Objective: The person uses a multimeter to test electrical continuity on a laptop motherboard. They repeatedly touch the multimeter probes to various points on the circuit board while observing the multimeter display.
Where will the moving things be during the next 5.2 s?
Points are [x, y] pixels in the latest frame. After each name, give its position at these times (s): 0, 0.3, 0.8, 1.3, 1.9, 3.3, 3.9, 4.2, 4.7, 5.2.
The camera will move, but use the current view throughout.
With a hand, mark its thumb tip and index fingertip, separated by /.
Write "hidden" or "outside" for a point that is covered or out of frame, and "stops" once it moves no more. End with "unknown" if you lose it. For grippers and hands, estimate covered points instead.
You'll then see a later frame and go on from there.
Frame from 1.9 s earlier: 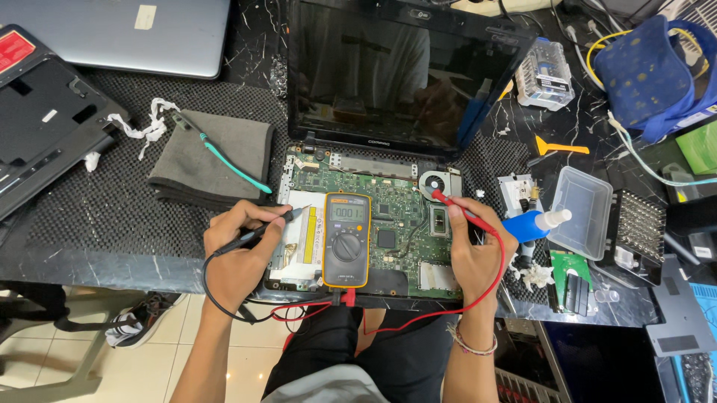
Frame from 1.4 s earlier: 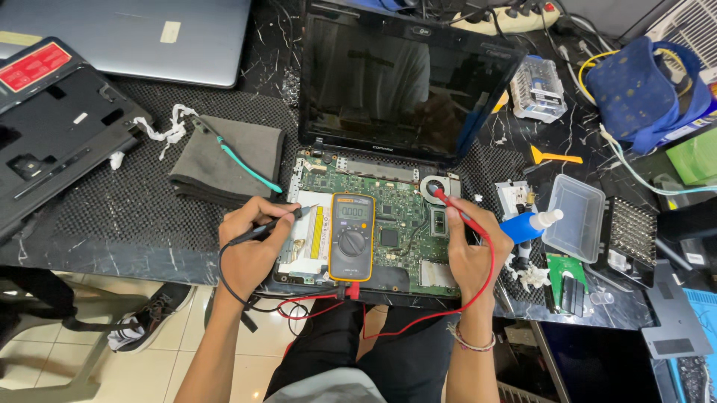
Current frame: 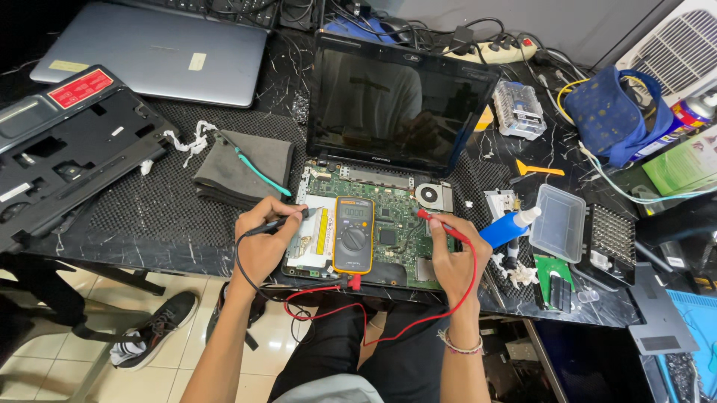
red multimeter probe: [440, 225] [442, 221] [441, 220] [442, 220] [432, 225] [435, 228] [436, 255] stops
right hand: [435, 220]/[432, 217] [439, 216]/[435, 213] [436, 215]/[433, 212] [437, 215]/[433, 212] [428, 219]/[424, 216] [432, 225]/[429, 223] [448, 245]/[434, 253] [448, 246]/[434, 254] [445, 244]/[431, 254] [444, 241]/[432, 251]

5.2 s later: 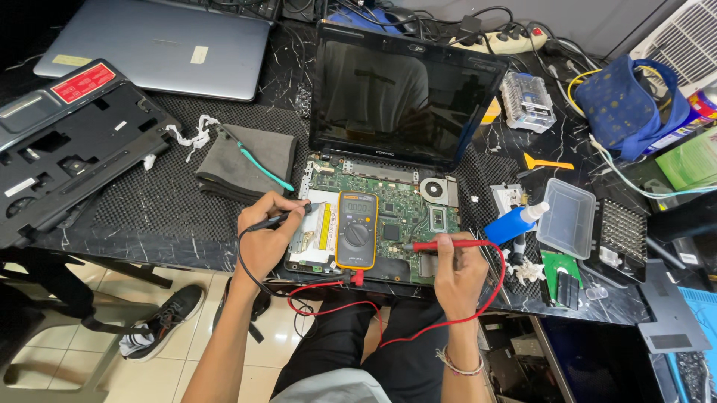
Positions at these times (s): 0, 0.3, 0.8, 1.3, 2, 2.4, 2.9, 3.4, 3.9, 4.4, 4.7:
red multimeter probe: [438, 245] [434, 237] [425, 218] [427, 217] [362, 177] [353, 179] [341, 186] [349, 183] [412, 180] [415, 197] [422, 202]
right hand: [448, 236]/[436, 246] [443, 225]/[434, 238] [428, 204]/[420, 228] [426, 202]/[417, 227] [353, 176]/[349, 169] [351, 179]/[343, 173] [340, 189]/[331, 179] [345, 184]/[337, 177] [404, 186]/[405, 171] [409, 198]/[408, 189] [419, 198]/[417, 192]

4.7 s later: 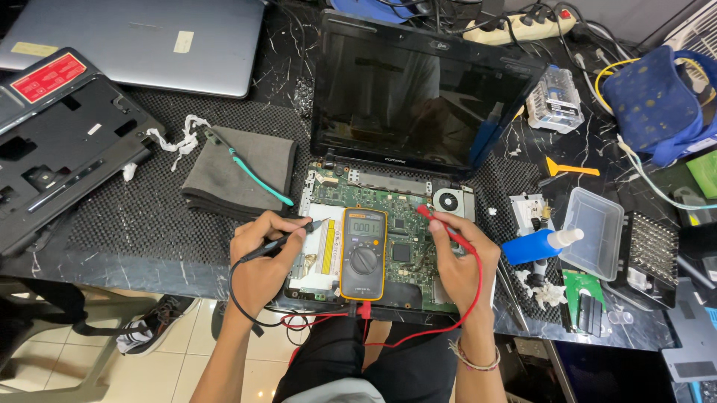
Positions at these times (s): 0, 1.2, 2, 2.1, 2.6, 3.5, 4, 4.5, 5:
red multimeter probe: [439, 225] [468, 228] [467, 229] [466, 229] [465, 229] [473, 227] [472, 228] [463, 229] [464, 230]
right hand: [435, 221]/[433, 213] [461, 228]/[463, 218] [464, 229]/[463, 219] [463, 229]/[462, 220] [460, 229]/[462, 220] [469, 227]/[470, 218] [466, 226]/[468, 218] [458, 230]/[458, 221] [457, 230]/[457, 221]

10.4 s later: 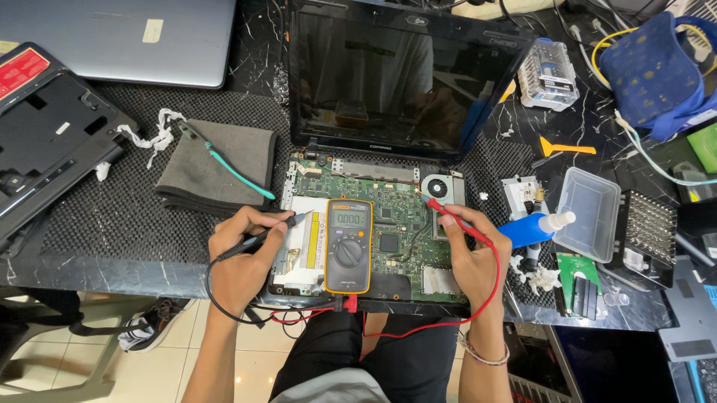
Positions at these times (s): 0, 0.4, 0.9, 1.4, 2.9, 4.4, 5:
red multimeter probe: [451, 217] [451, 216] [454, 220] [454, 217] [453, 211] [439, 226] [417, 222]
right hand: [444, 215]/[444, 207] [444, 215]/[444, 205] [449, 219]/[449, 210] [447, 216]/[445, 206] [450, 208]/[443, 204] [443, 218]/[429, 223] [415, 217]/[407, 219]

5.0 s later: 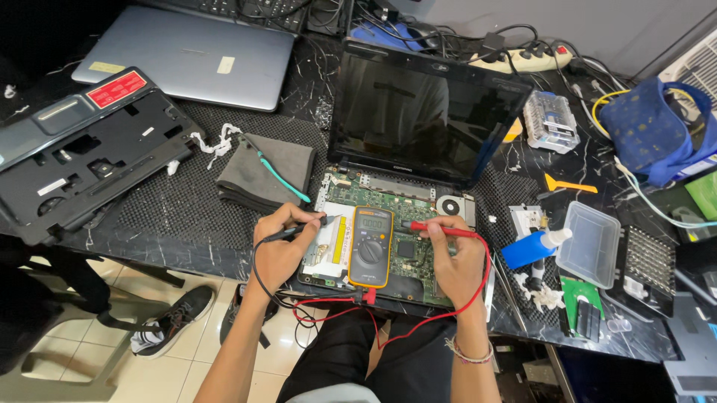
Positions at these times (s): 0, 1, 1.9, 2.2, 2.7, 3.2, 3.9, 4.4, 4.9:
red multimeter probe: [434, 228] [433, 226] [474, 230] [490, 237] [487, 229] [482, 233] [475, 227] [470, 224] [469, 223]
black multimeter probe: [300, 228] [301, 228] [304, 218] [379, 202] [420, 184] stops
left hand: [313, 220]/[316, 220] [316, 219]/[318, 219] [322, 209]/[324, 208] [404, 208]/[403, 200] [438, 196]/[439, 190] [429, 189]/[427, 184] stops
right hand: [432, 223]/[424, 226] [431, 221]/[424, 221] [473, 224]/[467, 222] [489, 232]/[482, 229] [486, 225]/[478, 222] [482, 231]/[476, 226] [472, 227]/[467, 221] [466, 225]/[461, 217] [465, 225]/[460, 216]

